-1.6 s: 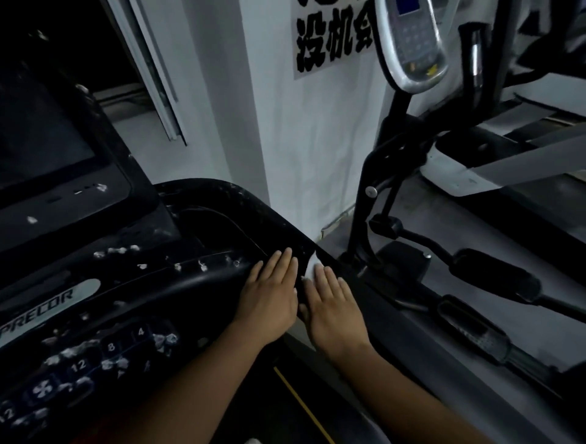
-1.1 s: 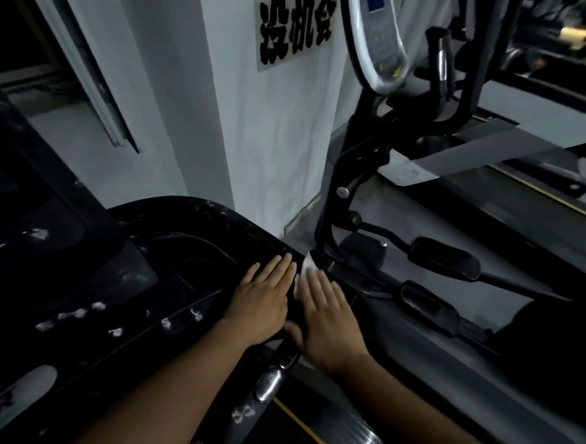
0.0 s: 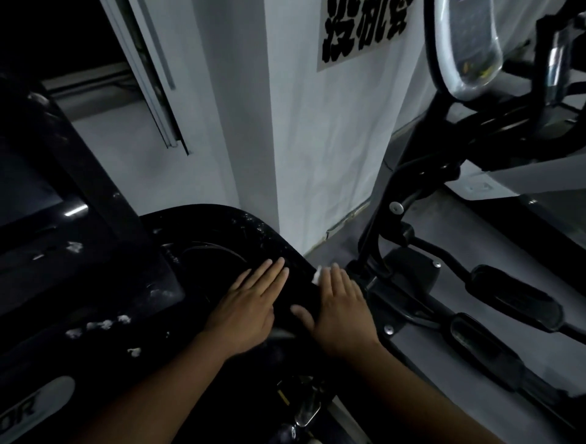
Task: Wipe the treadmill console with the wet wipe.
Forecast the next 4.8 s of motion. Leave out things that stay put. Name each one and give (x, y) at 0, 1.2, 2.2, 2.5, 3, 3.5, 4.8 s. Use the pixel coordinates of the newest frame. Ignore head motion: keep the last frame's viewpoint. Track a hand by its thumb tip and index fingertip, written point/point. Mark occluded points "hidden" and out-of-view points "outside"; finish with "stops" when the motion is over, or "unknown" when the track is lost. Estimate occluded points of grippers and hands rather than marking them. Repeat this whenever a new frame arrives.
white wet wipe: (318, 276) (257, 222) (228, 208) (202, 215) (149, 217) (166, 221) (171, 242)
left hand: (270, 307)/(283, 270) (232, 263)/(230, 228) (191, 270)/(181, 232) (146, 292)/(141, 246) (133, 290)/(132, 244) stops
right hand: (293, 303)/(323, 265) (246, 262)/(256, 224) (217, 255)/(224, 210) (205, 264)/(200, 220) (166, 256)/(140, 219) (182, 265)/(164, 228) (184, 268)/(162, 243)

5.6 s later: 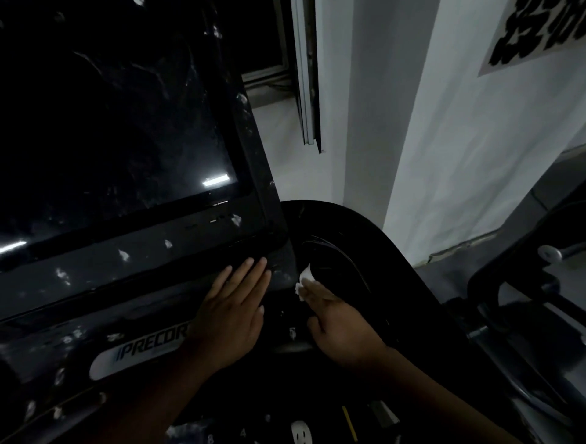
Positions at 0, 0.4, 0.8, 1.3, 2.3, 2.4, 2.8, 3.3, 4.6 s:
white wet wipe: (305, 279) (286, 293) (270, 195) (259, 194) (233, 91) (230, 81) (236, 113) outside outside
left hand: (259, 304)/(263, 270) (260, 305)/(261, 268) (238, 263)/(237, 223) (220, 232)/(226, 193) (204, 138)/(205, 97) (201, 130)/(203, 90) (199, 116)/(195, 75) (191, 87)/(187, 41) (171, 48)/(166, 6)
right hand: (309, 316)/(296, 282) (292, 315)/(280, 301) (280, 204)/(269, 189) (248, 229)/(263, 187) (213, 137)/(234, 93) (209, 130)/(230, 85) (220, 165)/(233, 113) (171, 49)/(212, 8) outside

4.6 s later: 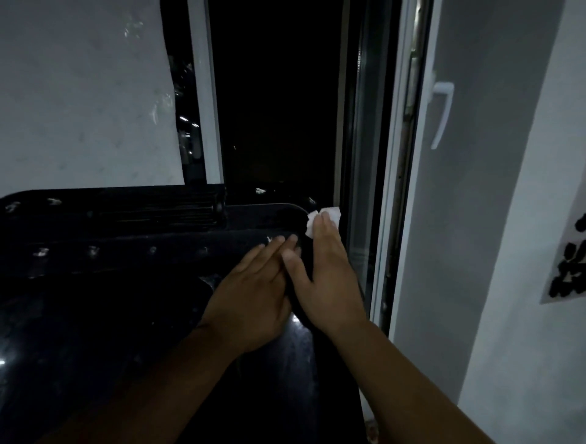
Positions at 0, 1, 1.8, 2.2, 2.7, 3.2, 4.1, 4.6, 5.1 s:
white wet wipe: (323, 219) (247, 191) (231, 187) (254, 230) (282, 225) (264, 254) (255, 325) (305, 313) (276, 382)
left hand: (291, 288)/(292, 251) (220, 230)/(209, 190) (212, 233)/(210, 192) (214, 232)/(211, 190) (217, 267)/(215, 220) (220, 301)/(227, 260) (219, 302)/(224, 259) (224, 363)/(227, 311) (223, 364)/(224, 313)
right hand: (287, 253)/(317, 214) (245, 230)/(243, 201) (234, 214)/(236, 179) (223, 289)/(245, 241) (239, 268)/(273, 231) (244, 308)/(258, 262) (221, 417)/(244, 343) (265, 378)/(297, 329) outside/(251, 399)

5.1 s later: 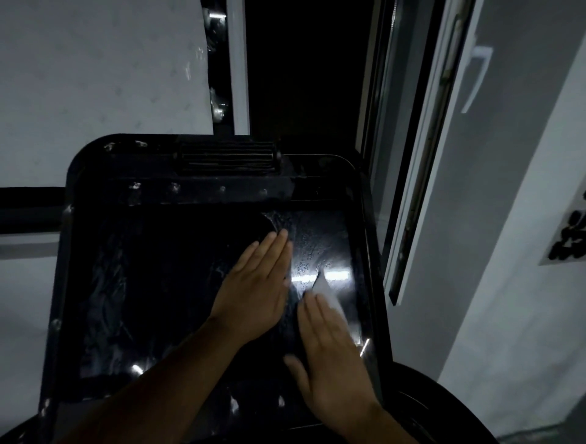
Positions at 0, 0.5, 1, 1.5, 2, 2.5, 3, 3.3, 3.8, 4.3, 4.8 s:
white wet wipe: (324, 293) (357, 322) (329, 383) (353, 379) (284, 396) (265, 372) (278, 379) (276, 384) (216, 399) (200, 381) (178, 411)
left hand: (284, 277)/(282, 242) (284, 328)/(284, 287) (282, 368)/(281, 324) (253, 396)/(254, 348) (232, 400)/(237, 354) (214, 404)/(218, 355) (196, 407)/(203, 358) (183, 416)/(189, 364) (155, 436)/(154, 382) outside/(128, 391) outside/(99, 395)
right hand: (287, 354)/(304, 305) (321, 379)/(337, 333) outside/(310, 396) (302, 424)/(328, 372) outside/(270, 404) outside/(243, 377) (247, 442)/(256, 381) outside/(254, 388) outside/(189, 412) outside/(172, 391) outside/(150, 424)

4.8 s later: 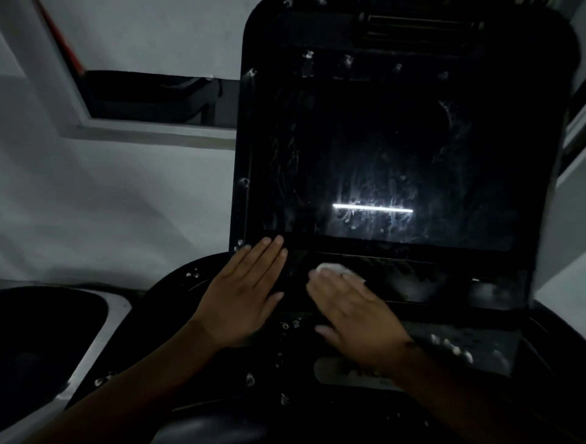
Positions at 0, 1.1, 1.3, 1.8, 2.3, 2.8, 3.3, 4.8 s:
white wet wipe: (334, 272) (280, 242) (282, 265) (243, 245) (242, 250) (261, 266) (253, 282) (238, 277)
left hand: (279, 286)/(276, 245) (243, 288)/(232, 242) (242, 288)/(232, 241) (232, 305)/(215, 263) (256, 314)/(253, 274) (262, 292)/(249, 272) (264, 306)/(249, 273) (241, 279)/(217, 252)
right hand: (317, 319)/(313, 275) (248, 293)/(257, 246) (262, 315)/(261, 273) (248, 288)/(230, 258) (250, 301)/(240, 249) (293, 296)/(288, 249) stops

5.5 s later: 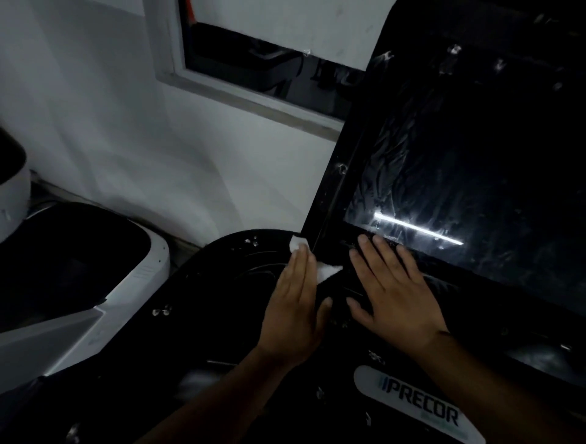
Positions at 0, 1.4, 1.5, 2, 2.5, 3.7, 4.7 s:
white wet wipe: (311, 261) (357, 167) (359, 163) (357, 177) (371, 120) (384, 79) outside
left hand: (328, 294)/(308, 254) (349, 174)/(350, 140) (349, 162)/(354, 128) (354, 190)/(349, 152) (381, 142)/(361, 100) (400, 111)/(383, 58) outside
right hand: (353, 294)/(359, 246) (377, 196)/(395, 155) (378, 195)/(396, 154) (377, 197)/(395, 156) (380, 186)/(395, 143) (385, 160)/(399, 119) (425, 102)/(451, 59)

